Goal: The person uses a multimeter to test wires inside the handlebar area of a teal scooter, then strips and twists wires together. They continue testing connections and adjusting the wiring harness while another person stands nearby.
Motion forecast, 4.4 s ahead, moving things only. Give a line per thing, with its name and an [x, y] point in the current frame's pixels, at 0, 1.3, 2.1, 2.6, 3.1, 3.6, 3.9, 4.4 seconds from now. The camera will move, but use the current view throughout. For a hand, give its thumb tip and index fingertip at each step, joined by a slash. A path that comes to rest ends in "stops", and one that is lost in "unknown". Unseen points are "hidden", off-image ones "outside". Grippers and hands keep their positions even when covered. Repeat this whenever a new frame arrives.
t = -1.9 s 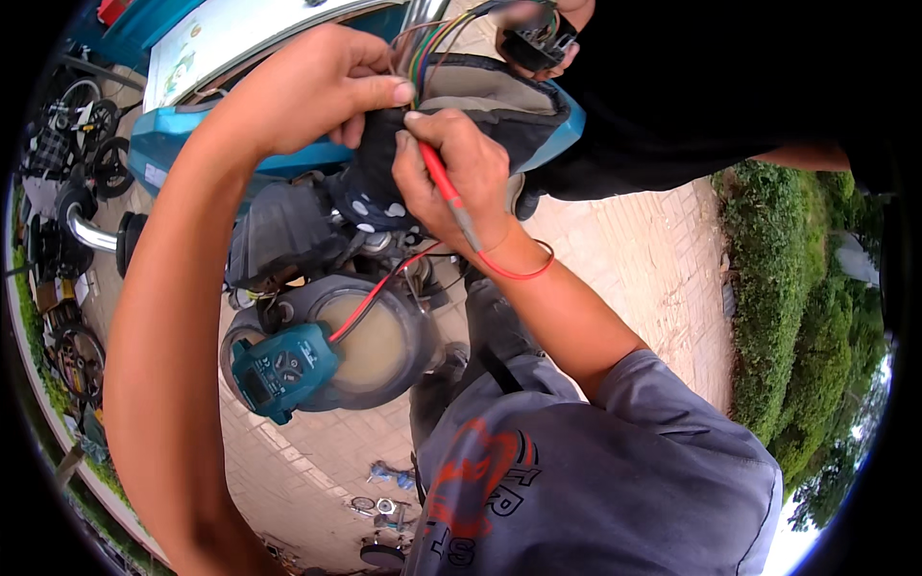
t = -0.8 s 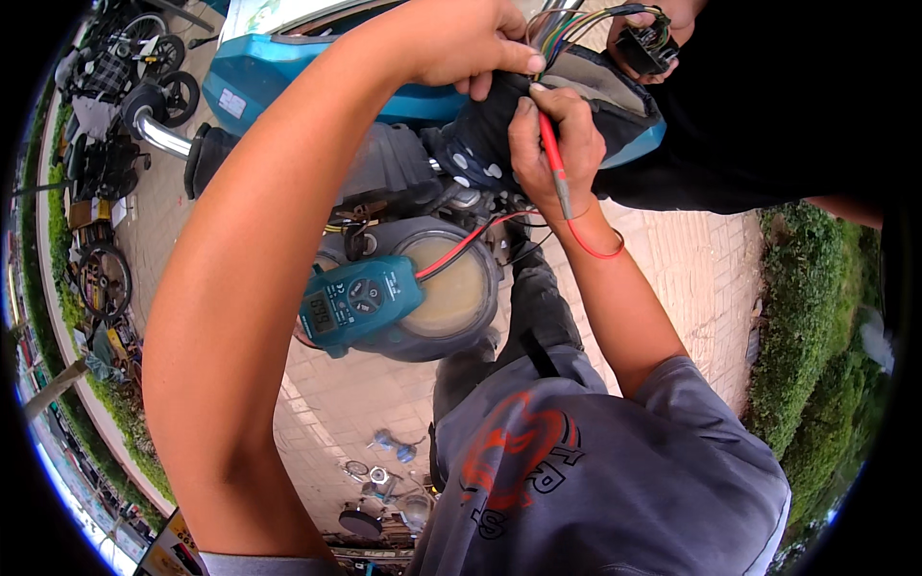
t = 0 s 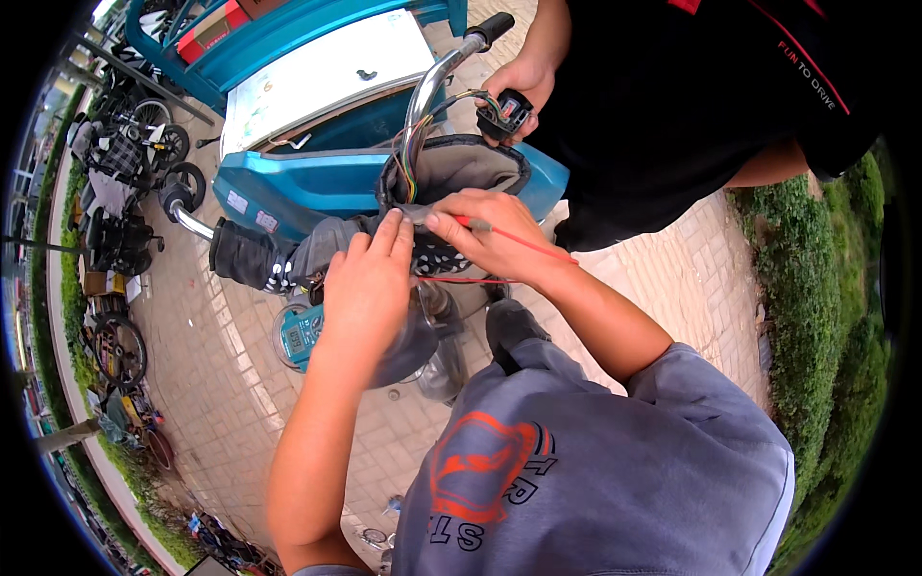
red multimeter probe: [458, 220] [420, 137] [592, 262] [482, 398] [453, 347] [443, 341] [448, 349] [428, 334]
multicolored switch wire bundle: [409, 151] [420, 167] [434, 164] hidden hidden hidden hidden hidden
black polka-dot handlebar mitt: [444, 209] [471, 199] [439, 188] [452, 258] stops
left hand: [408, 280]/[403, 225] [424, 182]/[412, 183] [446, 209]/[429, 200] [396, 371]/[392, 364] [381, 343]/[367, 336] [383, 314]/[349, 306] [370, 307]/[350, 291] [366, 313]/[366, 299]
right hand: [437, 212]/[445, 205] [435, 146]/[448, 139] [551, 254]/[541, 261] [460, 406]/[466, 398] [444, 347]/[441, 340] [432, 344]/[434, 339] [436, 355]/[436, 349] [418, 343]/[409, 330]

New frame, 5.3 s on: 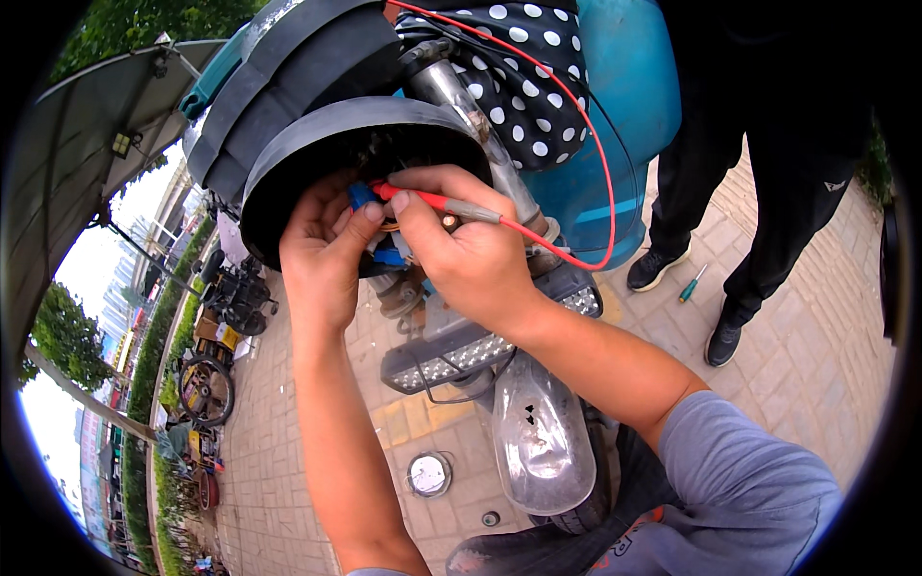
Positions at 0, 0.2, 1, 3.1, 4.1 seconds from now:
red multimeter probe: [435, 202] [428, 197] [420, 210] [419, 220] [418, 201]
left hand: [375, 203]/[354, 170] [373, 206]/[361, 175] [350, 187]/[361, 174] [359, 183]/[378, 175] [361, 184]/[377, 174]
right hand: [400, 204]/[397, 195] [388, 199]/[391, 189] [376, 203]/[393, 192] [384, 203]/[394, 191] [382, 194]/[393, 185]

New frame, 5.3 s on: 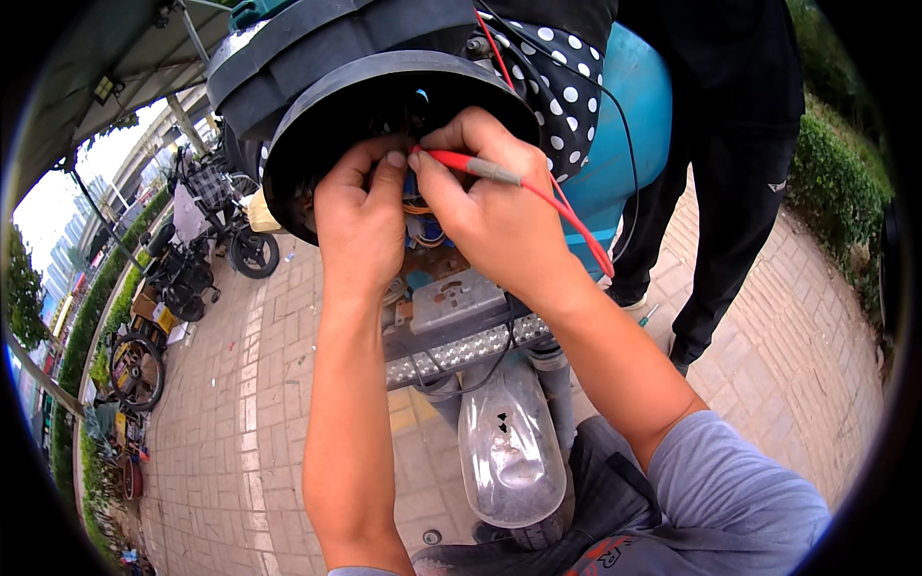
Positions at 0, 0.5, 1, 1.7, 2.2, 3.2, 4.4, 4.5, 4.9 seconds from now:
red multimeter probe: [464, 163] [440, 210] [435, 218] [474, 128] [460, 183] [445, 150] [440, 216] [446, 203] [446, 122]
right hand: [428, 160]/[438, 151] [414, 182]/[419, 168] [419, 197]/[412, 167] [427, 144]/[438, 140] [428, 172]/[429, 152] [419, 149]/[428, 142] [429, 189]/[413, 163] [427, 182]/[417, 159] [422, 139]/[426, 130]

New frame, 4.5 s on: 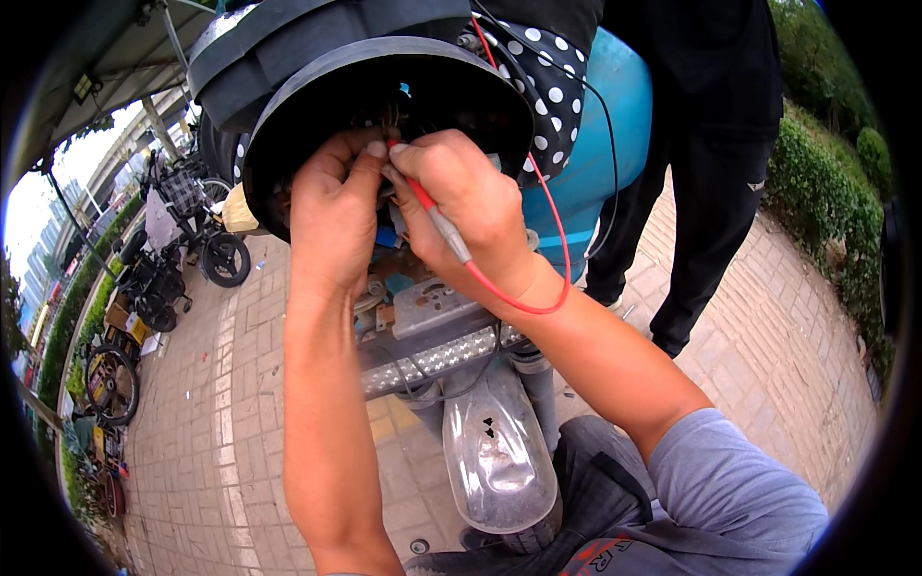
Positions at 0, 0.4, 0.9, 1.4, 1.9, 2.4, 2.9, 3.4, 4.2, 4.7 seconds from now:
red multimeter probe: [428, 203] [431, 119] [427, 212] [449, 187] [447, 201] [446, 199] [455, 188] [418, 223] [451, 122] [442, 169]
right hand: [407, 182]/[399, 157] [406, 136]/[409, 127] [408, 186]/[395, 165] [413, 185]/[414, 158] [416, 188]/[420, 161] [414, 190]/[419, 160] [416, 191]/[420, 160] [403, 208]/[396, 166] [410, 139]/[421, 138] [410, 170]/[412, 151]

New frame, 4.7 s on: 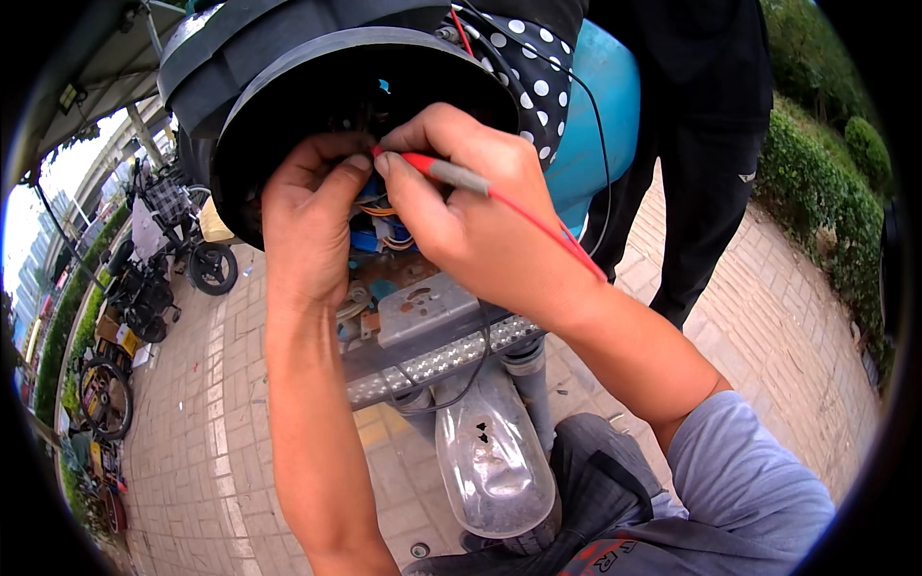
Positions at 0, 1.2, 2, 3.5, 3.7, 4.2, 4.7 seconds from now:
red multimeter probe: [429, 167] [431, 142] [407, 218] [424, 188] [405, 213] [431, 160] [402, 183]
left hand: [363, 157]/[370, 139] [356, 153]/[362, 136] [356, 153]/[365, 136] [345, 147]/[354, 135] [348, 150]/[356, 138] [350, 150]/[352, 136] [344, 162]/[344, 135]
right hand: [395, 168]/[397, 148] [385, 144]/[390, 137] [393, 198]/[385, 171] [382, 177]/[393, 159] [384, 186]/[393, 171] [385, 165]/[393, 146] [373, 176]/[387, 160]

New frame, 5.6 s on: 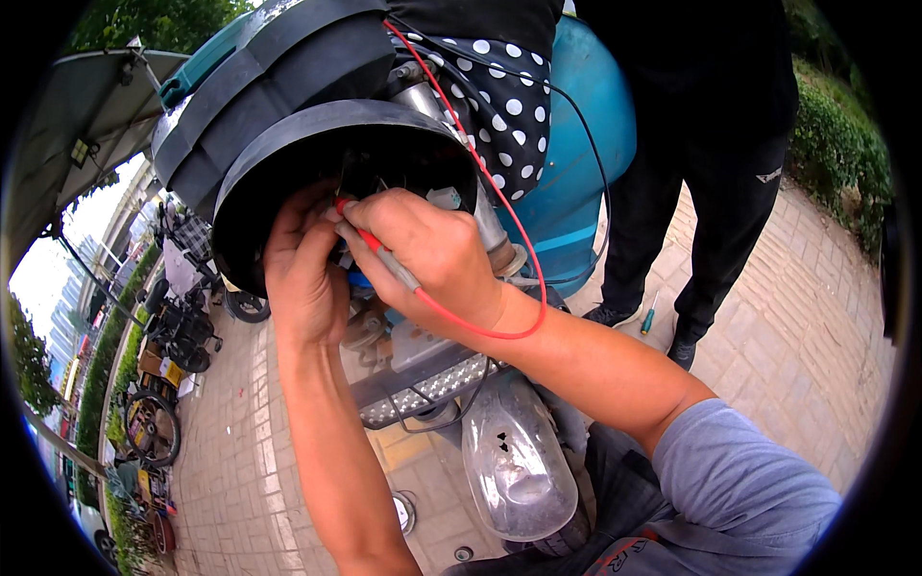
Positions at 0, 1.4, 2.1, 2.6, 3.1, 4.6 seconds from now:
red multimeter probe: [375, 245] [478, 276] outside [438, 59] [423, 13] outside
black polka-dot handlebar mitt: [490, 86] [490, 86] [490, 86] [481, 79] [467, 88] [456, 72]
left hand: [331, 216]/[327, 181] [338, 178]/[347, 180] [396, 248]/[385, 241] [421, 339]/[432, 322] unknown
right hand: [360, 231]/[358, 216] [410, 257]/[422, 241] outside [426, 55]/[429, 69] [407, 17]/[428, 21] outside

